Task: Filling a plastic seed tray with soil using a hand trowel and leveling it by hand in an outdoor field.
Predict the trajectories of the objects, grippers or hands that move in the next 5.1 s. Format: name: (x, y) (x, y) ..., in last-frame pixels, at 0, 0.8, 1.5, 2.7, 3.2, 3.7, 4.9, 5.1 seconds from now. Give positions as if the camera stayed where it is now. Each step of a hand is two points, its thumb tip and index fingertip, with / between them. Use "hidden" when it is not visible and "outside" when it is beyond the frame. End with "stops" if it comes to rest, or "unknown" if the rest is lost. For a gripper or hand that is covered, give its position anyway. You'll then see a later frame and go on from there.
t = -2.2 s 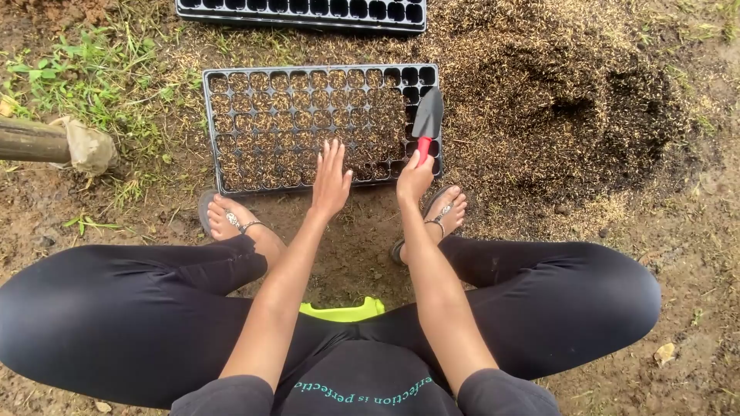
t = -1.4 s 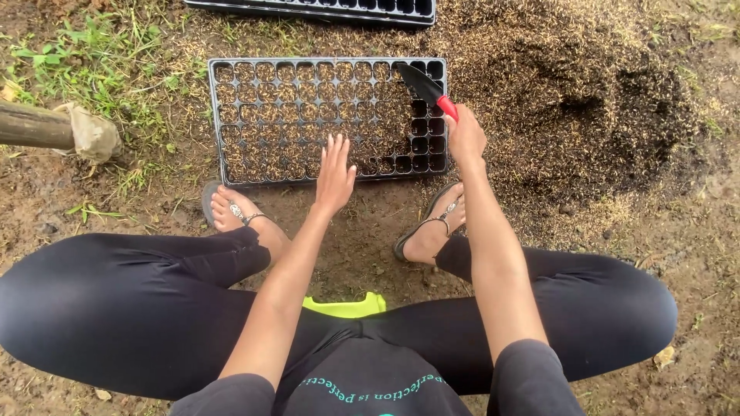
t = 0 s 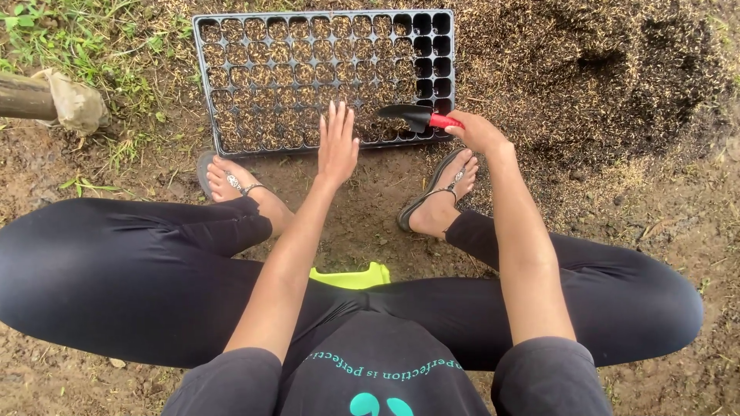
black hand trowel with red handle: (421, 118) (399, 122) (357, 132) (398, 78) (374, 102) (390, 125) (401, 72) (359, 85)
left hand: (356, 138)/(353, 110) (340, 142)/(340, 113) (294, 136)/(284, 109) (289, 136)/(263, 115) (296, 130)/(273, 107) (312, 127)/(293, 104) (305, 129)/(285, 105) (303, 130)/(282, 106)
right hand: (446, 132)/(444, 124) (418, 143)/(429, 135) (383, 146)/(389, 135) (401, 108)/(415, 110) (387, 127)/(403, 123) (405, 147)/(421, 145) (398, 102)/(411, 110) (368, 114)/(384, 114)

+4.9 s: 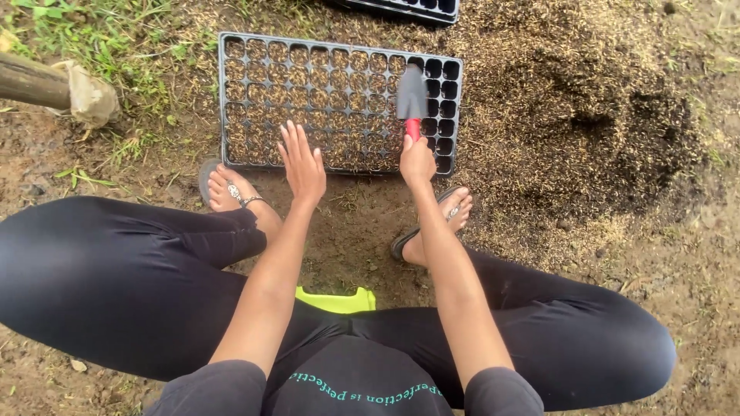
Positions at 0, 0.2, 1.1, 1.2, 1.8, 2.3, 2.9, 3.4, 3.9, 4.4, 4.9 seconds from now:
black hand trowel with red handle: (412, 109) (372, 115) (417, 161) (400, 169) (325, 152) (377, 157) (354, 160) (339, 156) (338, 153) (355, 155) (390, 153)
left hand: (315, 149)/(299, 124) (313, 150)/(296, 125) (301, 154)/(292, 124) (305, 152)/(296, 125) (293, 155)/(279, 129) (324, 172)/(318, 144) (315, 170)/(306, 142) (308, 167)/(295, 140) (307, 166)/(292, 140) (322, 159)/(289, 128) (335, 167)/(326, 139)
right hand: (405, 136)/(416, 145) (377, 142)/(391, 145) (404, 192)/(412, 199) (386, 197)/(394, 203) (322, 187)/(334, 190) (366, 188)/(374, 193) (352, 191)/(355, 197) (339, 189)/(348, 194) (338, 186)/(348, 190) (352, 189)/(361, 193) (378, 181)/(381, 187)

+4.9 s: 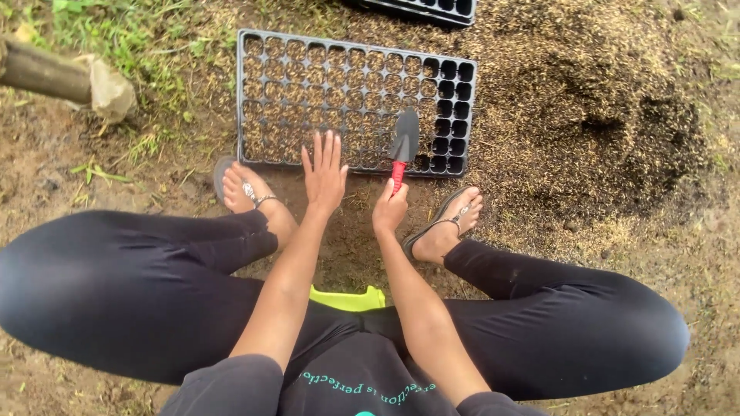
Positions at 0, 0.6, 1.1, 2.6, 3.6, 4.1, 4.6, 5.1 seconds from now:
black hand trowel with red handle: (402, 151) (425, 138) (404, 126) (555, 129) (463, 140) (469, 123) (477, 103) (482, 85)
left hand: (348, 165)/(339, 137) (349, 164)/(340, 134) (363, 162)/(354, 132) (455, 168)/(459, 145) (401, 170)/(404, 132) (386, 171)/(385, 121) (386, 172)/(385, 117) (386, 173)/(381, 115)
right hand: (390, 179)/(392, 185) (412, 167)/(414, 173) (398, 154)/(404, 161) (546, 140)/(534, 147) (458, 160)/(456, 169) (462, 146)/(462, 152) (480, 127)/(480, 133) (493, 102)/(499, 107)

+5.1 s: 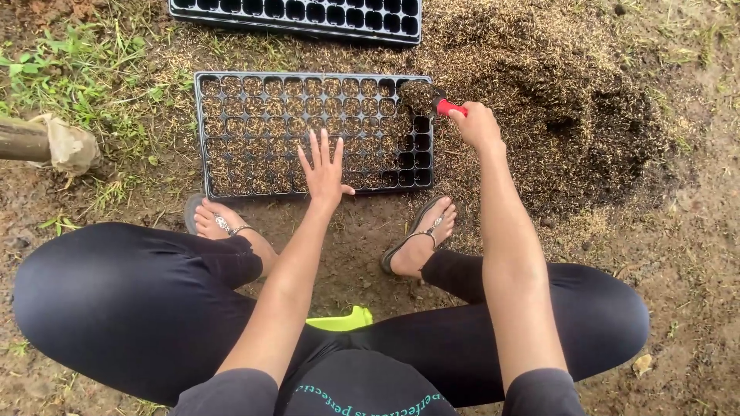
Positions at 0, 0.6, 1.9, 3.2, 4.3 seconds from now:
black hand trowel with red handle: (435, 102) (433, 104) (432, 103) (437, 127) (427, 137)
left hand: (352, 194)/(340, 139) (353, 193)/(335, 139) (355, 193)/(331, 140) (397, 128)/(387, 96) (423, 152)/(412, 126)
right hand: (447, 116)/(453, 120) (446, 122)/(451, 127) (442, 123)/(448, 130) (454, 148)/(454, 148) (433, 162)/(434, 162)

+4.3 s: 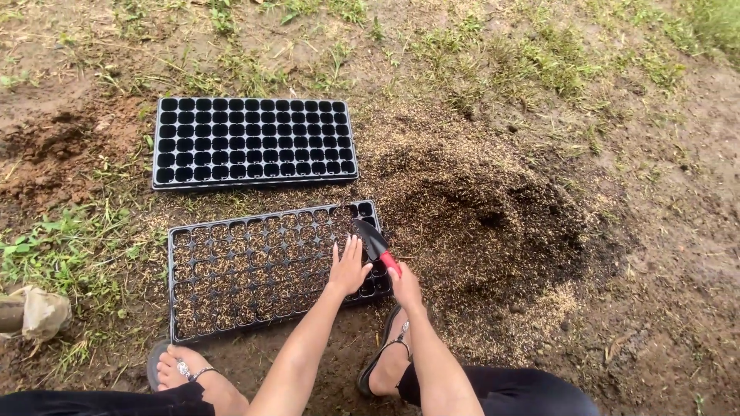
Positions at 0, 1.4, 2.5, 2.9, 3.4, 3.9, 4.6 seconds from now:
black hand trowel with red handle: (377, 248) (377, 248) (371, 230) (366, 244) (363, 255) (363, 251) (355, 249)
left hand: (373, 262)/(360, 241) (357, 258)/(346, 239) (349, 266)/(341, 245) (343, 267)/(333, 248) (345, 272)/(336, 255) (346, 266)/(335, 253) (344, 264)/(333, 250)
right hand: (387, 269)/(389, 269) (380, 274)/(386, 266) (375, 251)/(382, 245) (377, 268)/(381, 257) (368, 278)/(372, 273) (358, 275)/(363, 279) (352, 270)/(356, 277)

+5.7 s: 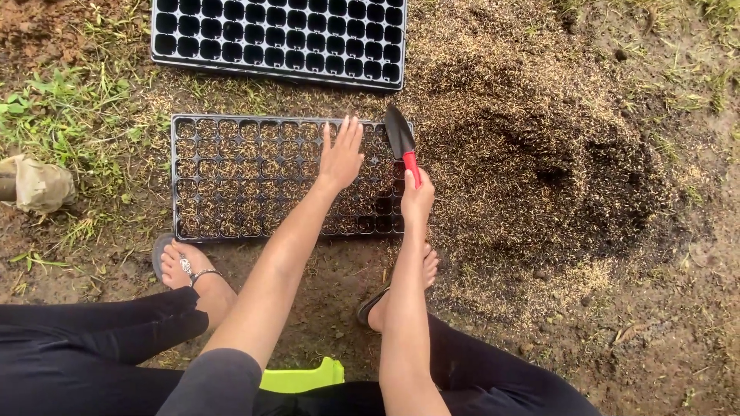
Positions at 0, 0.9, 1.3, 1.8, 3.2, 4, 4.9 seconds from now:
black hand trowel with red handle: (405, 144) (413, 172) (404, 189) (409, 195) (493, 211) (418, 212) (406, 216)
left hand: (362, 153)/(362, 126) (367, 174)/(363, 148) (380, 201)/(375, 172) (375, 215)/(375, 186) (414, 215)/(411, 189) (349, 219)/(343, 190) (358, 217)/(355, 189)
right hand: (404, 173)/(409, 168) (407, 198)/(414, 194) (407, 215)/(413, 207) (416, 223)/(421, 213) (478, 226)/(465, 223) (413, 234)/(403, 233) (417, 241)/(418, 245)

